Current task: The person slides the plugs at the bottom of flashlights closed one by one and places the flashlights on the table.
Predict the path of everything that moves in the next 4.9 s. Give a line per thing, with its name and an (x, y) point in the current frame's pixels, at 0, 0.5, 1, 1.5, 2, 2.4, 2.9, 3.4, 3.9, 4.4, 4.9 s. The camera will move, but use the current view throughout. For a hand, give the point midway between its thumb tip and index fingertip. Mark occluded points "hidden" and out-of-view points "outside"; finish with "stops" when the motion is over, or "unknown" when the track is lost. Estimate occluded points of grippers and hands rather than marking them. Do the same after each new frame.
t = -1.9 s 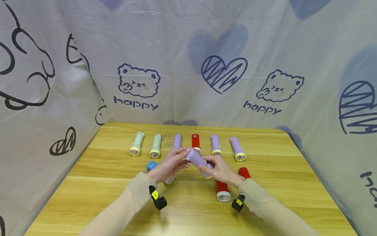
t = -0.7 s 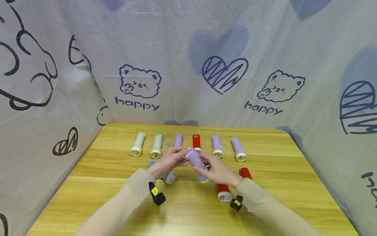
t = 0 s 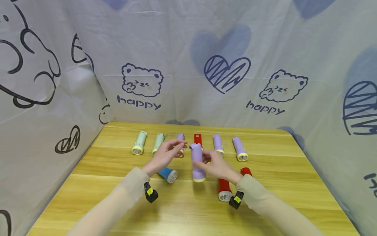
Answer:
purple flashlight with yellow rim: (198, 163) (200, 161) (199, 173) (200, 178) (200, 179) (200, 179) stops
left hand: (185, 142) (182, 149) (182, 157) (183, 160) (183, 160) (182, 161) (179, 159) (171, 156) (168, 159) (170, 161) (168, 166)
right hand: (193, 159) (196, 158) (196, 169) (197, 173) (197, 174) (197, 174) (198, 173) (198, 157) (193, 158) (191, 159) (189, 160)

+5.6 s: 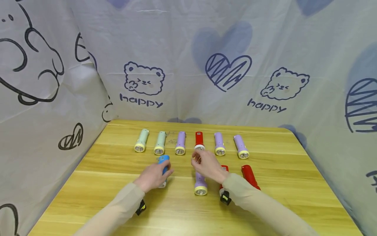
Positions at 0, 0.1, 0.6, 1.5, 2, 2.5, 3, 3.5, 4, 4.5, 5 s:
blue flashlight with white rim: (163, 171) (165, 168) (170, 157) (175, 153) (175, 152) (177, 152) (179, 152) stops
left hand: (172, 167) (172, 166) (176, 151) (180, 148) (179, 148) (181, 148) (183, 147) stops
right hand: (191, 157) (192, 157) (195, 152) (196, 144) (190, 144) (185, 146) (184, 144) (185, 142) (185, 142) (187, 141) (188, 143)

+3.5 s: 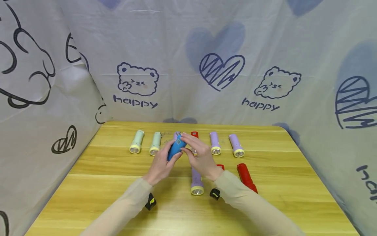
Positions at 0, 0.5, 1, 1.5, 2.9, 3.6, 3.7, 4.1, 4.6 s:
right hand: (180, 142) (181, 142) (182, 141) (183, 144) (183, 140) (185, 143) (185, 143) (189, 142) (202, 143)

